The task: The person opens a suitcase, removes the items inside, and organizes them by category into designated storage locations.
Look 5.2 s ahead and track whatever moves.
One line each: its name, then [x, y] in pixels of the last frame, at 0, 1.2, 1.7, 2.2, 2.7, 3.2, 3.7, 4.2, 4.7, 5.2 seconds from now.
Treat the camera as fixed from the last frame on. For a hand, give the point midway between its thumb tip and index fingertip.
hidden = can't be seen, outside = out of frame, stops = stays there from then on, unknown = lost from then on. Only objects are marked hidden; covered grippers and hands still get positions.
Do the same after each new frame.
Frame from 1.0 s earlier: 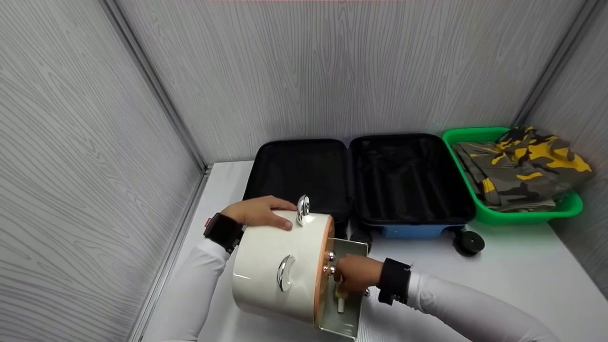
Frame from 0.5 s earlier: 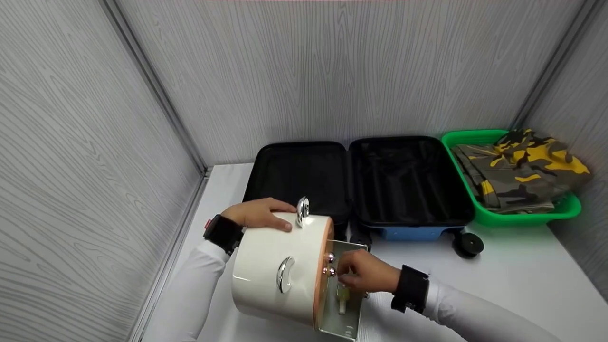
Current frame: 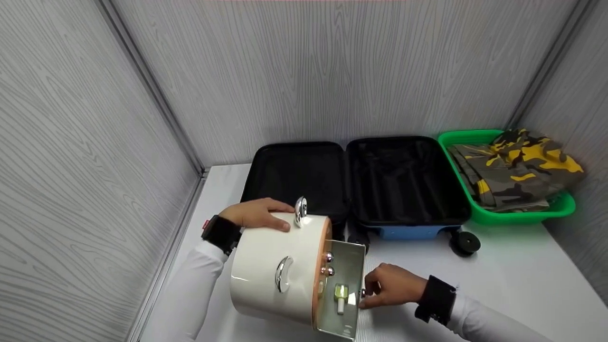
cream cosmetic organizer with drawers: [283, 269] [281, 270] [281, 269] [282, 270] [284, 271] [279, 274] [259, 282] [244, 291] [216, 283] [202, 269]
left hand: [289, 215] [290, 215] [289, 215] [288, 215] [303, 240] [300, 245] [273, 247] [252, 258] [221, 246] [204, 235]
right hand: [362, 296] [325, 282] [325, 280] [364, 228] [384, 218] stops

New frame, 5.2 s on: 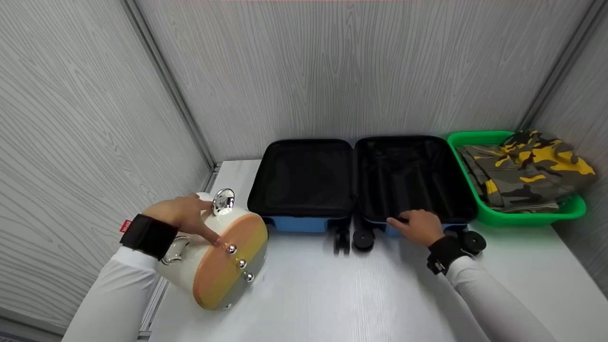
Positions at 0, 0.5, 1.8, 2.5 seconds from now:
cream cosmetic organizer with drawers: [213, 255] [209, 246] [204, 201] [210, 186]
left hand: [216, 222] [203, 220] [190, 181] [201, 171]

